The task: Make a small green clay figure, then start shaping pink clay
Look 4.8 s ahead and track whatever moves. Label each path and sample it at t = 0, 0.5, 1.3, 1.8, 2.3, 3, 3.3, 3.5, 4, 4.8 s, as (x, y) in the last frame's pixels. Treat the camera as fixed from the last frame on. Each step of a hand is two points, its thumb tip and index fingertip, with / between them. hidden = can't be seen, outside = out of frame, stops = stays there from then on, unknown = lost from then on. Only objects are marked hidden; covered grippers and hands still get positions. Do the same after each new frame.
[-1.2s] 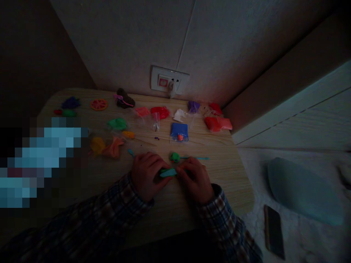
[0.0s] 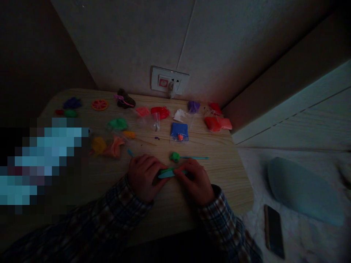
teal plastic clay knife: (174, 173) (173, 173) (177, 172) (175, 175) (177, 171) (191, 168) (183, 173) (179, 174) stops
elongated green clay piece: (167, 171) (167, 171) (170, 176) (169, 171) (169, 175) (173, 174) (169, 175) (170, 178) stops
left hand: (170, 173)/(166, 170) (168, 173)/(164, 171) (171, 173)/(168, 171) (171, 173)/(168, 170) (171, 173)/(167, 171) (177, 181)/(175, 170) (173, 176)/(173, 171) (173, 177)/(172, 172) stops
right hand: (174, 170)/(176, 176) (172, 172)/(177, 177) (177, 170)/(181, 176) (175, 173)/(180, 179) (176, 171)/(179, 176) (193, 167)/(194, 175) (185, 172)/(188, 179) (179, 172)/(182, 180) (176, 174)/(181, 180) (176, 173)/(180, 180)

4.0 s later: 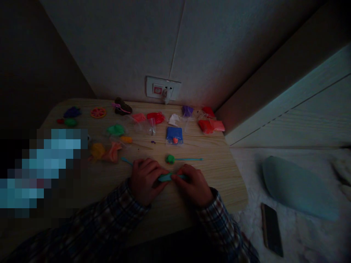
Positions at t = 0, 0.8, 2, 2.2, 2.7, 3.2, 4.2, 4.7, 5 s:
teal plastic clay knife: (172, 177) (173, 177) (173, 177) (173, 176) (172, 178) (172, 175) (172, 175) (175, 175) (184, 173)
right hand: (172, 176)/(177, 182) (172, 175)/(176, 182) (172, 175)/(176, 181) (172, 175)/(176, 180) (171, 175)/(175, 181) (171, 175)/(174, 181) (171, 174)/(175, 180) (176, 174)/(180, 181) (185, 172)/(189, 180)

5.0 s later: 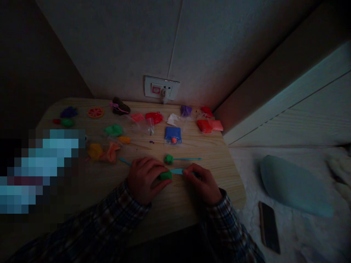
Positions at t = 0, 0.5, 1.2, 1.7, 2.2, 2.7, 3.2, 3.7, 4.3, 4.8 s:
teal plastic clay knife: (183, 172) (172, 175) stops
right hand: (184, 171)/(188, 179) (172, 173)/(174, 179) stops

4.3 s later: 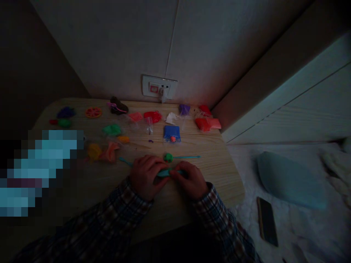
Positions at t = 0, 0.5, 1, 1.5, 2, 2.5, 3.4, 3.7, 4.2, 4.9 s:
teal plastic clay knife: (171, 173) (171, 172) (173, 171) (174, 172) (172, 173) (187, 167) (174, 176) (172, 173) stops
left hand: (170, 173)/(168, 168) (171, 173)/(170, 169) (172, 173)/(172, 169) (173, 173)/(171, 168) (171, 175)/(168, 166) (170, 176)/(169, 170) (175, 178)/(170, 173) (173, 174)/(170, 170) stops
right hand: (170, 171)/(174, 177) (172, 171)/(175, 176) (173, 170)/(175, 175) (173, 171)/(176, 176) (171, 172)/(174, 177) (186, 165)/(189, 174) (174, 175)/(178, 180) (172, 172)/(176, 178) (172, 171)/(175, 176) (174, 170)/(178, 176)

